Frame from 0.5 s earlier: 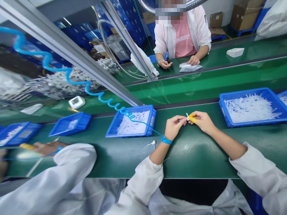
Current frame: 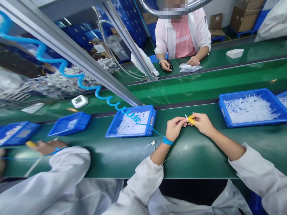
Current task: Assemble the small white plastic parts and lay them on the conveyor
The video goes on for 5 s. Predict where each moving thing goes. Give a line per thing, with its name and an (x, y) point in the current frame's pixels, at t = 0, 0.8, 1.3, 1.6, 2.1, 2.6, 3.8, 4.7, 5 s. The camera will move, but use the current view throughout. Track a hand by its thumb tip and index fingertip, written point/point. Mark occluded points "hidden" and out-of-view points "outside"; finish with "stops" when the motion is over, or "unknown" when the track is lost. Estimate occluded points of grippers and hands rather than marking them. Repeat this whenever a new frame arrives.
yellow hand tool: (191, 119) (201, 110) (190, 121) (190, 124) (190, 122) (189, 122) (192, 117) stops
small white plastic part: (187, 118) (195, 114) (195, 114) (195, 114) (195, 114) (195, 114) hidden hidden hidden
small white plastic part with stem: hidden (182, 122) (184, 124) (184, 127) (183, 123) (183, 123) (187, 118) stops
left hand: (187, 120)/(187, 120) (176, 122)/(183, 116) (184, 124)/(184, 117) (186, 125)/(185, 117) (142, 122)/(141, 121) (140, 123)/(139, 124) (186, 119)/(187, 120) stops
right hand: (187, 121)/(188, 121) (202, 112)/(198, 111) (192, 122)/(184, 120) (187, 124)/(185, 123) (186, 123)/(184, 123) (186, 123)/(185, 122) (188, 119)/(188, 118) stops

